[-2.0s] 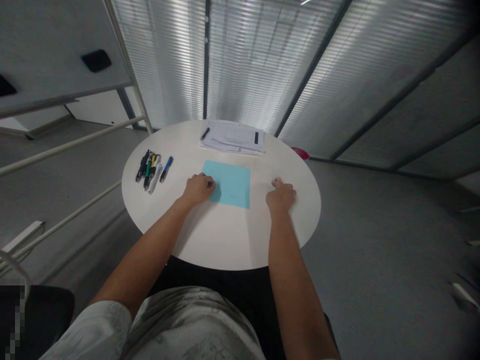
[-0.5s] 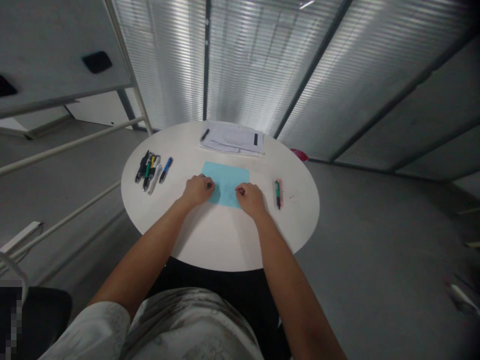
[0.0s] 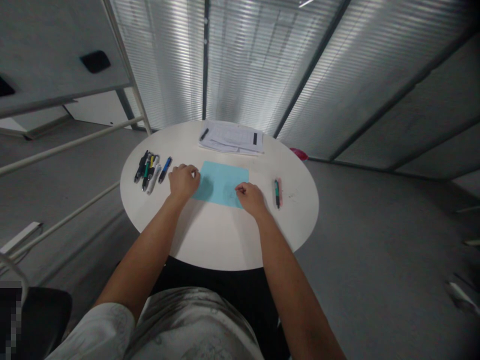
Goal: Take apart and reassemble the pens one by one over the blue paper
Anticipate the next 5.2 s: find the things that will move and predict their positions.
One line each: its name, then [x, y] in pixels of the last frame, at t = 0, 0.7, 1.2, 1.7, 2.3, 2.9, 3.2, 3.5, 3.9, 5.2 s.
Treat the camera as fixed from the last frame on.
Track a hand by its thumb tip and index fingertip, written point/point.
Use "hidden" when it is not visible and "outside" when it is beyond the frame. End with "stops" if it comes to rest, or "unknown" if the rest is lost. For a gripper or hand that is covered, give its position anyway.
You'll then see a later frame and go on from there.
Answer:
blue pen with black grip: [165, 169] [173, 168] [180, 168] [188, 172] [191, 176] [192, 175] [193, 173] [207, 168] [227, 191] [233, 179]
left hand: [196, 172]/[196, 172] [185, 177]/[176, 175] [186, 174]/[181, 172] [186, 178]/[185, 169] [190, 177]/[188, 175] [191, 176]/[191, 175] [193, 173]/[193, 172] [208, 173]/[208, 166] [227, 194]/[234, 191] [216, 173]/[215, 174]
right hand: [240, 191]/[236, 191] [239, 191]/[236, 191] [239, 192]/[235, 190] [240, 192]/[235, 191] [240, 192]/[235, 191] [240, 192]/[235, 191] [240, 192]/[235, 191] [239, 191]/[235, 189] [238, 183]/[237, 194] [250, 176]/[250, 178]

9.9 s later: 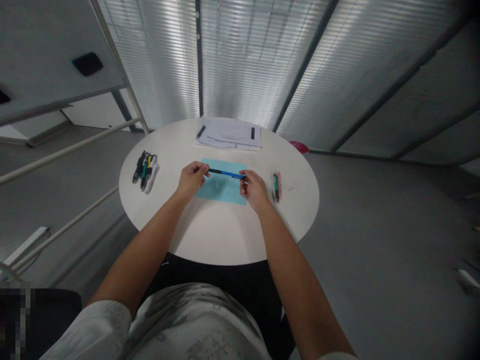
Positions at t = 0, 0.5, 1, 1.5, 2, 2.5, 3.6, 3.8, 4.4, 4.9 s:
left hand: [210, 166]/[207, 171] [211, 170]/[209, 170] [210, 169]/[208, 169] [212, 170]/[209, 171] [214, 171]/[211, 173] [213, 170]/[210, 172] [204, 182]/[206, 177] [211, 180]/[212, 170] [214, 175]/[214, 176] [213, 173]/[210, 174]

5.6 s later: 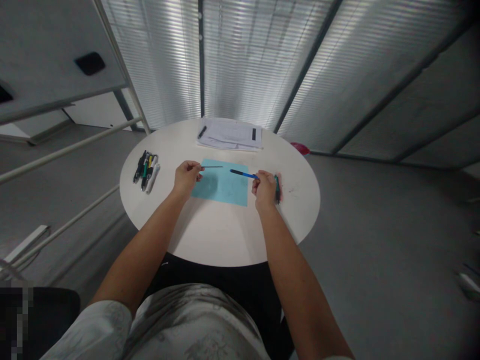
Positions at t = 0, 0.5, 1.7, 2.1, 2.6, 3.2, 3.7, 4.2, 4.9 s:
blue pen with black grip: [245, 174] [242, 180] [248, 179] [251, 176] [239, 180] [235, 181] stops
thin pen ink refill: [211, 167] [210, 168] [211, 170] [209, 170] [211, 171] [222, 180] [229, 172] [223, 183] [221, 183]
left hand: [201, 167]/[199, 165] [201, 168]/[198, 167] [201, 169]/[199, 168] [200, 169]/[198, 168] [201, 170]/[200, 168] [213, 176]/[212, 175] [207, 173]/[208, 173] [214, 184]/[214, 178] [185, 173]/[187, 171]
right hand: [258, 174]/[260, 172] [252, 176]/[256, 170] [258, 173]/[258, 171] [261, 172]/[265, 171] [238, 187]/[236, 185] [230, 185]/[230, 183] [238, 180]/[237, 181] [232, 187]/[233, 187] [257, 176]/[252, 177]

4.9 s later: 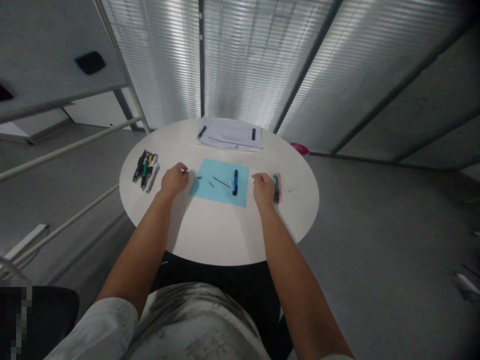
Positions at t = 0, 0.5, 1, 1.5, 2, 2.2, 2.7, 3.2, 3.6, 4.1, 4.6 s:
blue pen with black grip: [235, 182] [235, 182] [235, 182] [237, 179] [238, 179] [241, 178] [248, 166] [245, 170] [248, 172] [244, 178] [234, 188]
right hand: [257, 175]/[252, 177] [255, 177]/[250, 180] [235, 184]/[230, 182] [234, 186]/[232, 187] [237, 186]/[238, 183] [241, 184]/[242, 176] [246, 173]/[248, 164] [241, 178]/[245, 174] [245, 180]/[245, 176] [248, 183]/[244, 181] [234, 186]/[232, 183]

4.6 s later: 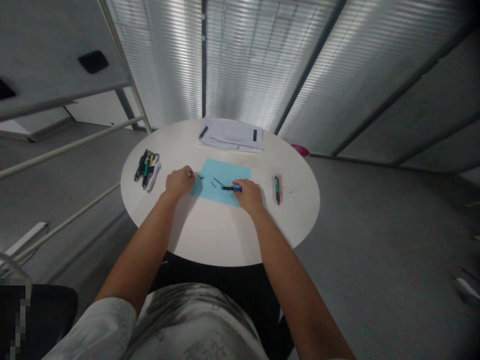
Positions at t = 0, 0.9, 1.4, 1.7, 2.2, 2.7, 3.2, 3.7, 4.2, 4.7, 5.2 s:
left hand: [191, 177]/[192, 175] [204, 173]/[205, 170] [223, 184]/[224, 183] [221, 178]/[221, 179] [221, 175]/[220, 174] [222, 179]/[223, 180] [223, 178]/[222, 177] [223, 178]/[220, 175] [220, 179]/[217, 172] [212, 176]/[213, 170] [220, 179]/[220, 181]

